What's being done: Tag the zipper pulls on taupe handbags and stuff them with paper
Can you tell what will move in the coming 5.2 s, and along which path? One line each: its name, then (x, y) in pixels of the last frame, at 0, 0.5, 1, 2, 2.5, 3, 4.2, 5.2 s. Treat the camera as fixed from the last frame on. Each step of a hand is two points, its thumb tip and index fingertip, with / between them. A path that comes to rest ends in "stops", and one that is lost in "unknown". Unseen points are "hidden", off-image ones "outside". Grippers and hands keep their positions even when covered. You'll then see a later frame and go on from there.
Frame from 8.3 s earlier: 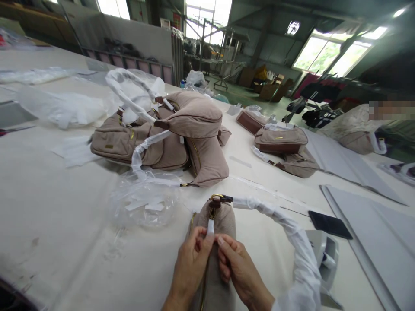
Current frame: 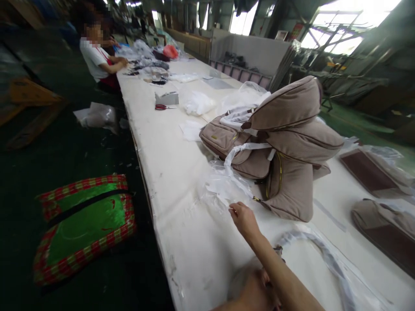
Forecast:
taupe handbag with wrapped strap: hidden (250, 277) (276, 309) outside outside outside outside outside
small white paper wrap: (227, 204) (224, 198) (255, 208) outside outside outside outside outside
right hand: (232, 210)/(229, 211) (227, 201)/(228, 206) (261, 214)/(258, 217) outside unknown

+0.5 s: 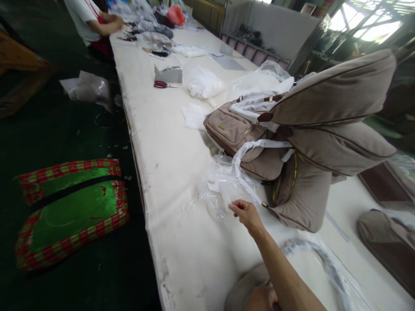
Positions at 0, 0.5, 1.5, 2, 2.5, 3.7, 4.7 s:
taupe handbag with wrapped strap: (250, 292) outside outside outside outside outside outside
small white paper wrap: (228, 200) (270, 225) outside outside outside outside outside
left hand: outside (287, 297)/(285, 301) outside unknown
right hand: (231, 205)/(232, 210) (278, 235)/(272, 235) outside unknown

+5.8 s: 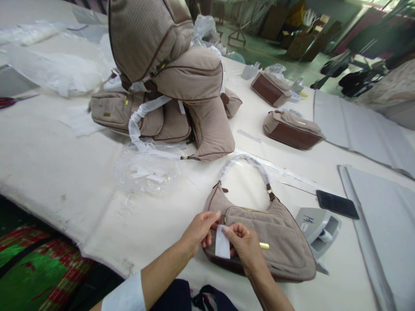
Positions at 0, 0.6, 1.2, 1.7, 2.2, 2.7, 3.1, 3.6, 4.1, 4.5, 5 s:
taupe handbag with wrapped strap: (262, 238) (264, 240) (269, 244) (271, 252) (272, 253) (268, 252) (265, 249) (264, 249) (266, 251) stops
small white paper wrap: (222, 241) (217, 223) (217, 219) (215, 224) (214, 226) (209, 225) (208, 226) (206, 227) (206, 229) (207, 229) (209, 235)
left hand: (221, 212)/(219, 225) (227, 209)/(222, 216) (223, 213)/(216, 216) (220, 218)/(212, 209) (220, 225)/(217, 230) (212, 229)/(212, 228) (210, 227)/(209, 231) (210, 230)/(210, 228) (209, 231)/(210, 230) (211, 231)/(210, 231) (213, 229)/(209, 235)
right hand: (223, 226)/(229, 237) (230, 212)/(223, 209) (225, 217)/(224, 218) (222, 223)/(220, 225) (222, 233)/(218, 231) (220, 231)/(217, 230) (217, 228)/(214, 229) (214, 228)/(214, 232) (213, 238)/(213, 237) (220, 235)/(214, 235) (222, 238)/(215, 240)

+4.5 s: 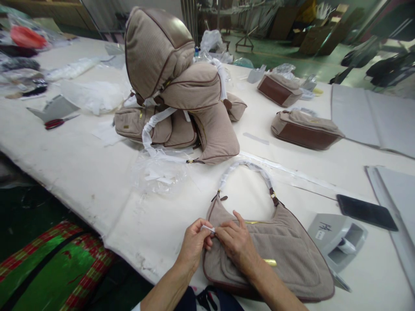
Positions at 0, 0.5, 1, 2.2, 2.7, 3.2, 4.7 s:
taupe handbag with wrapped strap: (268, 254) (270, 255) (270, 254) hidden hidden (248, 245) (251, 241)
small white paper wrap: (208, 228) (210, 234) (214, 239) hidden hidden (211, 226) (208, 227)
piece of clear tape: hidden hidden hidden (349, 273) (364, 293) (326, 288) hidden
left hand: (212, 230)/(211, 230) (213, 228)/(211, 235) (218, 240)/(211, 246) unknown
right hand: (220, 233)/(214, 234) (222, 237)/(216, 239) (219, 238)/(216, 239) (359, 279)/(351, 280) (372, 292)/(369, 301) (337, 290)/(338, 298) (214, 227)/(220, 231)

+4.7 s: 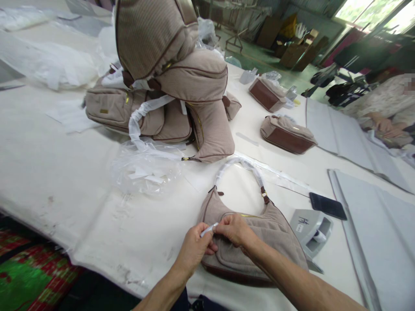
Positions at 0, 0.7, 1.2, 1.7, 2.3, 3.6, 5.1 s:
taupe handbag with wrapped strap: (254, 242) (260, 245) (264, 246) (264, 247) (268, 249) (252, 245) hidden
left hand: (215, 229)/(214, 235) (215, 228)/(212, 233) (213, 230)/(212, 233) (212, 229)/(213, 238) (217, 234)/(213, 237) (211, 233)/(213, 223) unknown
right hand: (215, 229)/(222, 234) (217, 226)/(222, 239) (219, 231)/(214, 229) (217, 231)/(215, 234) (219, 231)/(214, 232) (225, 193)/(225, 195) (153, 190)/(159, 195)

